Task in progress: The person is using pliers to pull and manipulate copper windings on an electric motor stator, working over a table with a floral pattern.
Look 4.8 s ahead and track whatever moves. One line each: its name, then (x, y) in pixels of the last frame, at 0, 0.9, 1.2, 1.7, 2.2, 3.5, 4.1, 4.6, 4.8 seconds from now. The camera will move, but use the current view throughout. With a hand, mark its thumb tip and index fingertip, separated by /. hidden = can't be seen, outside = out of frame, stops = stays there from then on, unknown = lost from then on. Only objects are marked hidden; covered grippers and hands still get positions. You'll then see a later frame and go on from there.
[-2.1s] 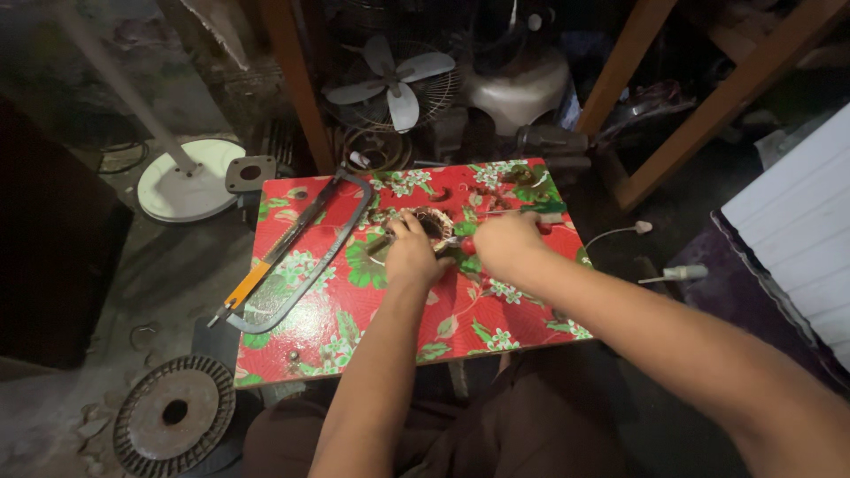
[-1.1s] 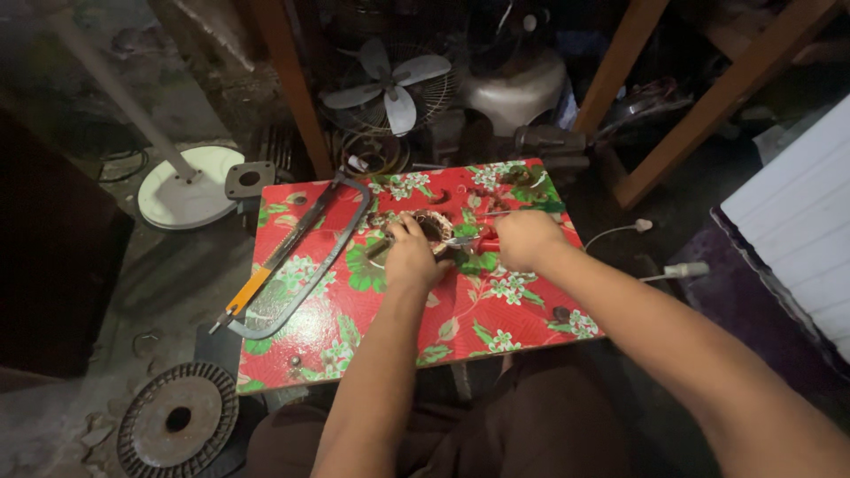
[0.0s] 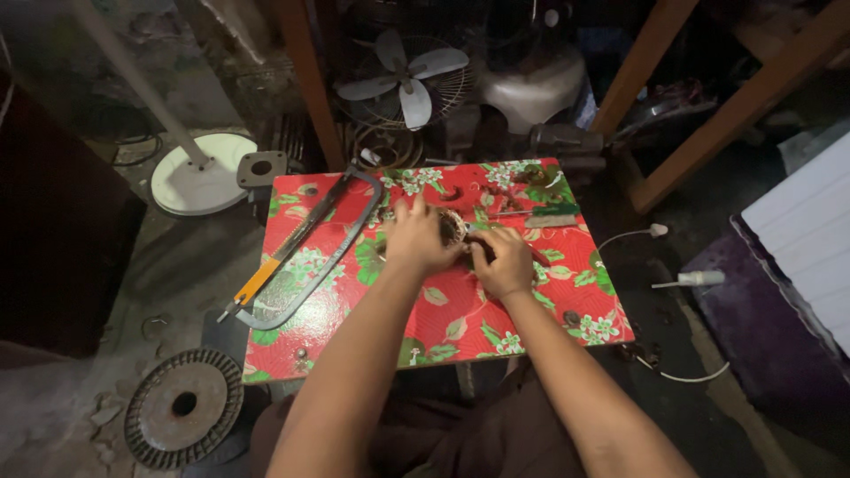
left hand: (462, 250)/(432, 211) (451, 224)/(447, 227) (448, 226)/(440, 225) (470, 228)/(450, 228) (453, 216)/(445, 221) (455, 230)/(445, 222) (461, 229)/(450, 225) (456, 227)/(444, 229) (451, 226)/(444, 226)

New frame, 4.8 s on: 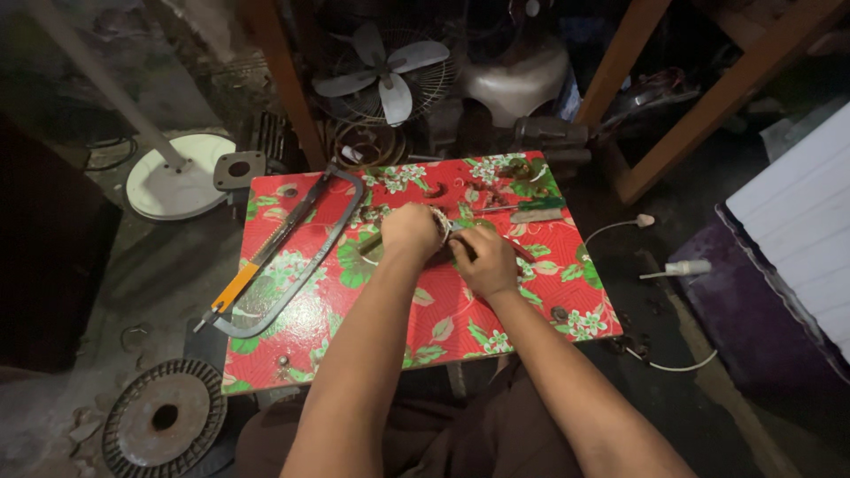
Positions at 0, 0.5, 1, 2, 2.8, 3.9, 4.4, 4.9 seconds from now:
left hand: (431, 227)/(425, 227) (440, 233)/(431, 232) (430, 238)/(425, 235) (432, 241)/(430, 235) (431, 242)/(428, 242) (429, 246)/(431, 239) (431, 238)/(427, 236) (433, 221)/(426, 205)

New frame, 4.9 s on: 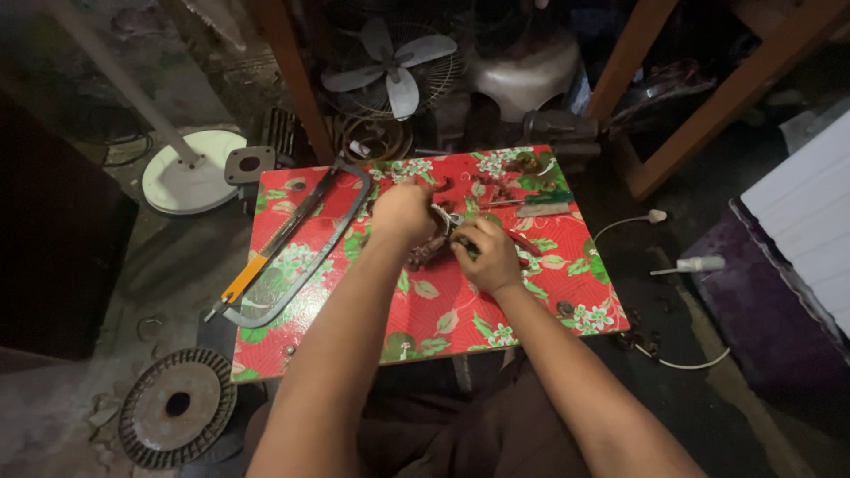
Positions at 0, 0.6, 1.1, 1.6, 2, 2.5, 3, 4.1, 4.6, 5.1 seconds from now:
red-handled pliers: (470, 223) (471, 222) (472, 222) (477, 224) (471, 226) (501, 224) (480, 235) (473, 235) stops
left hand: (438, 212)/(431, 196) (431, 231)/(426, 227) (434, 230)/(432, 237) (441, 260)/(418, 189) (444, 261)/(417, 191) (443, 260)/(415, 193) (442, 260)/(415, 191) (443, 274)/(416, 192) (439, 274)/(417, 193) (436, 272)/(416, 191)
right hand: (455, 245)/(458, 238) (455, 241)/(457, 231) (455, 242)/(457, 234) (476, 231)/(483, 220) (467, 250)/(468, 218) (500, 231)/(497, 230) (511, 259)/(500, 238) (503, 246)/(503, 233) (502, 250)/(497, 225) (504, 240)/(504, 227)

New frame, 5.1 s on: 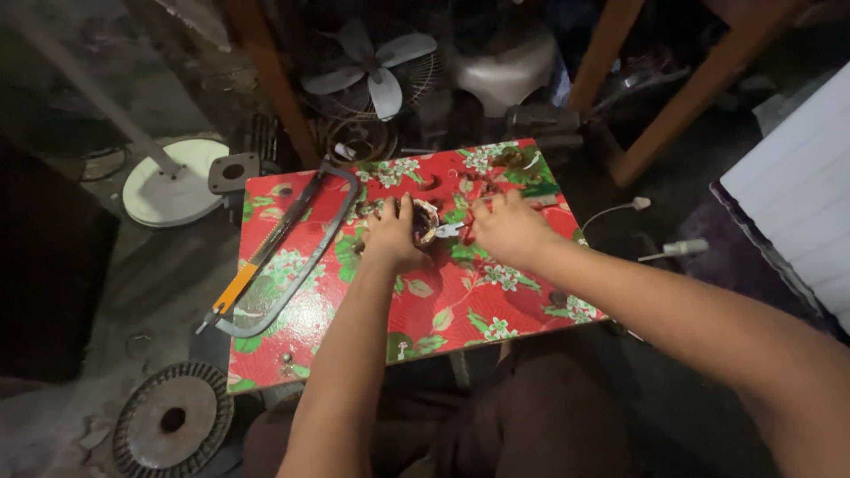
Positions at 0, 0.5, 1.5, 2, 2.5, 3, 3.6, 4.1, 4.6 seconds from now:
red-handled pliers: (462, 230) (470, 242) (469, 230) (469, 239) (469, 238) (479, 230) (468, 230) (465, 237) (469, 239)
right hand: (494, 236)/(494, 224) (499, 266)/(483, 257) (510, 258)/(496, 237) (498, 258)/(489, 244) (484, 258)/(495, 233) (503, 249)/(498, 220) (508, 252)/(493, 236) (500, 255)/(494, 243) (488, 259)/(486, 229)

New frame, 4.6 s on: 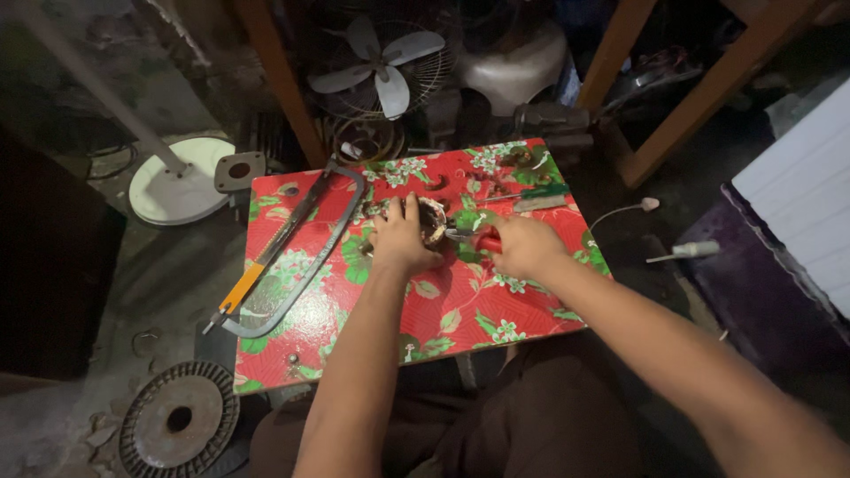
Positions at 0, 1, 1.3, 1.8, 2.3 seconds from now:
left hand: (439, 265)/(409, 192) (444, 265)/(407, 193) (450, 239)/(406, 192) (452, 231)/(407, 196) (432, 220)/(407, 193)
right hand: (498, 260)/(496, 229) (487, 241)/(502, 225) (486, 244)/(500, 223) (491, 243)/(503, 220) (495, 243)/(508, 214)

